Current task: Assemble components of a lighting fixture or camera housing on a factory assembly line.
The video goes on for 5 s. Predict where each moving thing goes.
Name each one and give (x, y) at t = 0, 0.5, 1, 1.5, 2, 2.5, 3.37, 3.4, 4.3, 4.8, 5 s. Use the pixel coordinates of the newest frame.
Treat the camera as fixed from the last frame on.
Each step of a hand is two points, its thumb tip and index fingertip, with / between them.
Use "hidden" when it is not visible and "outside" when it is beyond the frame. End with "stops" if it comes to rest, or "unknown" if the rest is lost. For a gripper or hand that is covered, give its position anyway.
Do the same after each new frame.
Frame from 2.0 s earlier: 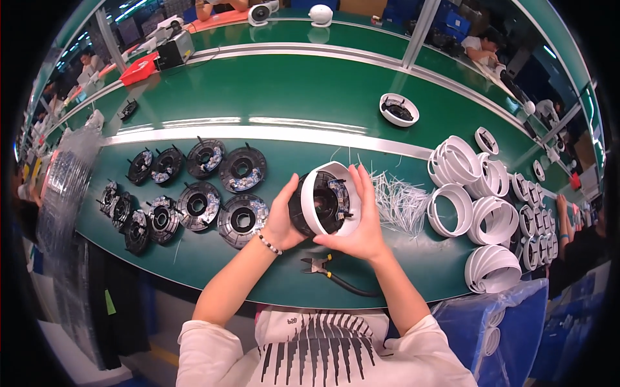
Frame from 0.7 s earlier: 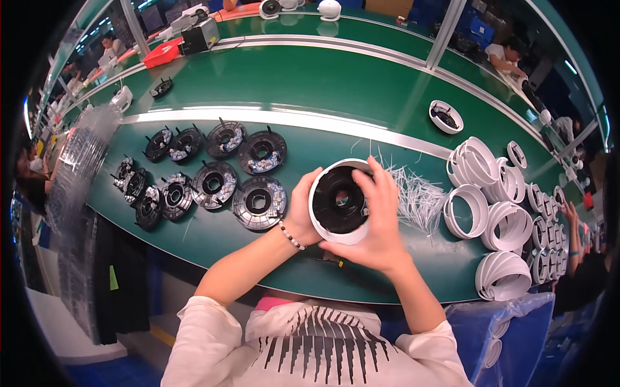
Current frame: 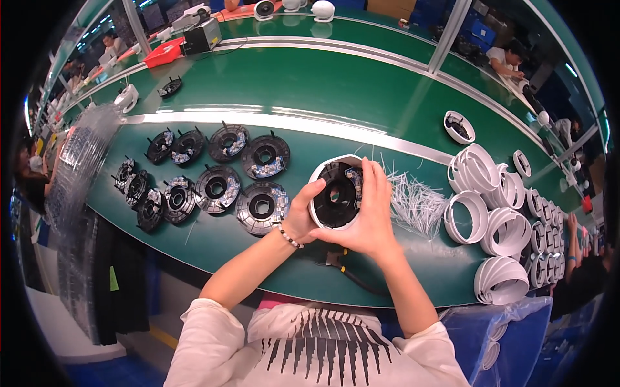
white plastic ring: (339, 193) (326, 189) (353, 195) (386, 199) (400, 179) (376, 177) (375, 186) (375, 186) (392, 188) (400, 196) (404, 178)
black disc with circuit board: (338, 194) (324, 192) (355, 187) (376, 214) (397, 202) (372, 178) (379, 179) (379, 179) (392, 205) (402, 190) (405, 170)
left hand: (319, 178)/(349, 170) (295, 161)/(328, 162) (324, 162)/(349, 186) (376, 224)/(374, 183) (393, 190)/(388, 162) (354, 148)/(362, 155) (361, 161)/(370, 164) (361, 162)/(370, 164) (371, 214)/(385, 182) (364, 211)/(387, 192) (363, 192)/(393, 178)
right hand: (317, 232)/(369, 158) (311, 226)/(341, 169) (367, 215)/(378, 192) (406, 219)/(412, 192) (423, 217)/(428, 189) (396, 203)/(389, 184) (409, 195)/(391, 190) (408, 196)/(391, 190) (408, 210)/(416, 180) (405, 221)/(421, 188) (412, 209)/(431, 180)

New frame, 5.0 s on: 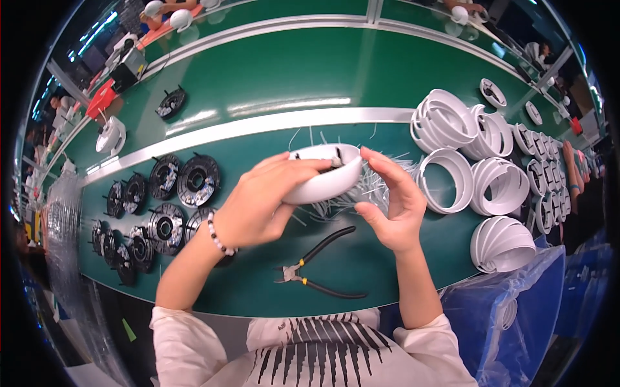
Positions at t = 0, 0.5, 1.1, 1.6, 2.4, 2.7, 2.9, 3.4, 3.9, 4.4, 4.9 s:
white plastic ring: (325, 176) (306, 72) (360, 58) stops
black disc with circuit board: (325, 164) (306, 74) (359, 61) stops
white plastic ring: (445, 181) (445, 181) (445, 181) (445, 181) (460, 185) (456, 196) (380, 211) (309, 284) (300, 290) (365, 168) (295, 191)
black disc with circuit board: (171, 103) (171, 103) (171, 103) (171, 103) (171, 103) (171, 103) (171, 103) (243, 83) (266, 80) (282, 119) (276, 195)
left hand: (289, 199)/(316, 176) (316, 87)/(321, 79) unknown
right hand: (354, 206)/(371, 162) (427, 333)/(439, 333) (439, 221)/(444, 206) (438, 216)/(444, 203) (448, 202)/(452, 201) (424, 228)/(431, 226) (363, 248)/(366, 246) (282, 315)/(296, 312) (314, 328)/(285, 270) (356, 189)/(383, 140) (277, 237)/(330, 147)

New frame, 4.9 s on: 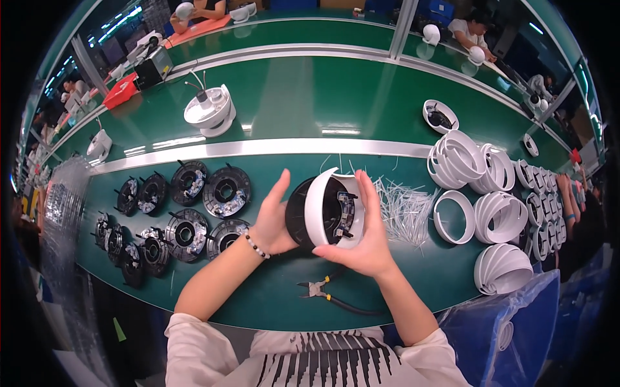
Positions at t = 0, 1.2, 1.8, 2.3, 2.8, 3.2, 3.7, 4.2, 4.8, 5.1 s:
white plastic ring: (334, 210) (320, 219) (321, 222) (319, 218) (309, 205) (309, 205) (307, 201) (302, 176) (265, 104) (255, 103)
black disc with circuit board: (318, 212) (315, 213) (319, 222) (316, 217) (305, 207) (304, 218) (301, 209) (302, 195) (259, 112) (255, 103)
left hand: (286, 169)/(337, 183) (292, 183)/(326, 179) (292, 187)/(335, 195) (299, 202)/(324, 198) (279, 168)/(306, 179) (291, 181)/(314, 183) (323, 235)/(319, 193) (302, 201)/(294, 164) (267, 120)/(266, 104) (261, 126)/(266, 110)
right hand: (316, 250)/(369, 174) (314, 265)/(337, 193) (315, 269)/(343, 185) (300, 255)/(340, 190) (325, 238)/(326, 218) (338, 234)/(351, 207) (348, 240)/(358, 204) (352, 230)/(359, 185) (335, 307)/(333, 253) (355, 325)/(345, 271)

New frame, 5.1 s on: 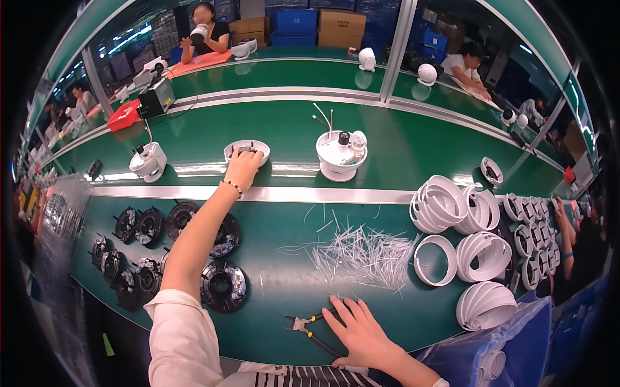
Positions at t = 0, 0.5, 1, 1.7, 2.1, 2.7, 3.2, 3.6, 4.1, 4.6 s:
white plastic ring: (247, 153) (359, 150) stops
black disc with circuit board: (247, 152) (373, 154) stops
black and yellow cutting pliers: (313, 327) (348, 316) (440, 310) (417, 253) (414, 253) (422, 301) (459, 293) (449, 298) (450, 294) (420, 300)
white camera housing with lens and wires: (341, 154) (341, 154) (365, 153) (393, 258) (394, 288) (351, 220) (420, 189) (407, 178) (411, 148) (312, 131)
left hand: (255, 169)/(260, 154) (374, 179)/(363, 196) (363, 160)/(364, 159) (342, 219)/(353, 193) (345, 231)/(355, 202) (333, 209)/(319, 147) (405, 201)/(383, 182) (393, 188)/(397, 183) (373, 179)/(366, 121) (302, 144)/(303, 142)
right hand: (336, 359)/(327, 310) (369, 347)/(369, 310) (457, 350)/(421, 311) (449, 283)/(405, 262) (444, 282)/(408, 261) (447, 337)/(411, 301) (462, 336)/(441, 293) (455, 338)/(435, 298) (458, 329)/(439, 296) (432, 338)/(407, 302)

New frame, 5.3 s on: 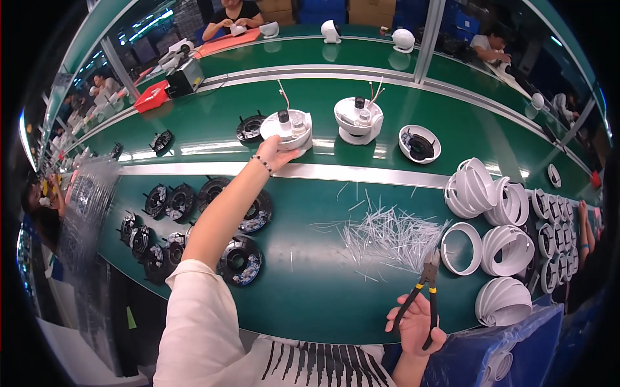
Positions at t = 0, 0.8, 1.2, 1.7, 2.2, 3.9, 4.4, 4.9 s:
black and yellow cutting pliers: (426, 289) (406, 237) (408, 248) (401, 297) (342, 301) (344, 311) stops
white camera housing with lens and wires: (287, 132) (410, 217) (416, 220) (376, 133) (351, 121) (420, 137) stops
white plastic ring: (461, 249) (461, 249) (461, 249) (461, 249) (461, 249) (352, 300) (353, 234) (329, 255)
black disc with circuit board: (252, 129) (252, 129) (252, 129) (252, 129) (252, 129) (342, 201) (342, 211) (330, 244)
left hand: (281, 139)/(284, 138) (327, 218)/(353, 170) (329, 217)/(354, 173) (359, 153)/(361, 137) (331, 117)/(334, 128) (313, 214)/(313, 197) (310, 223)/(300, 194) (283, 219)/(329, 226)
right hand: (438, 329)/(411, 289) (437, 276)/(394, 248) (429, 292)/(403, 255) (410, 333)/(393, 298) (346, 336)/(354, 305) (339, 326)/(360, 270) (325, 269)/(391, 194) (320, 295)/(363, 217)

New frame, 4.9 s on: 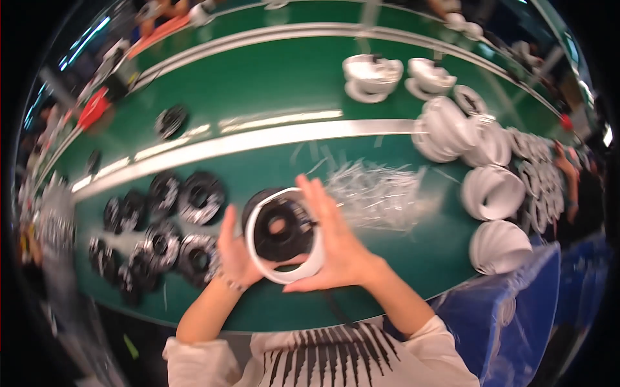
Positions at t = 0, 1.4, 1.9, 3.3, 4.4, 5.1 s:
white plastic ring: (285, 236) (273, 254) (272, 254) (314, 232) (344, 136) (356, 83)
black disc with circuit board: (278, 224) (263, 252) (264, 257) (313, 252) (348, 155) (355, 85)
left hand: (226, 205)/(281, 199) (241, 215)/(289, 216) (247, 232)/(282, 222) (273, 205)/(313, 222) (344, 151)/(336, 121) (340, 85)/(340, 66)
right hand: (291, 283)/(315, 180) (293, 293)/(276, 207) (285, 296)/(287, 194) (333, 255)/(338, 221) (403, 222)/(435, 183) (499, 244)/(531, 237)

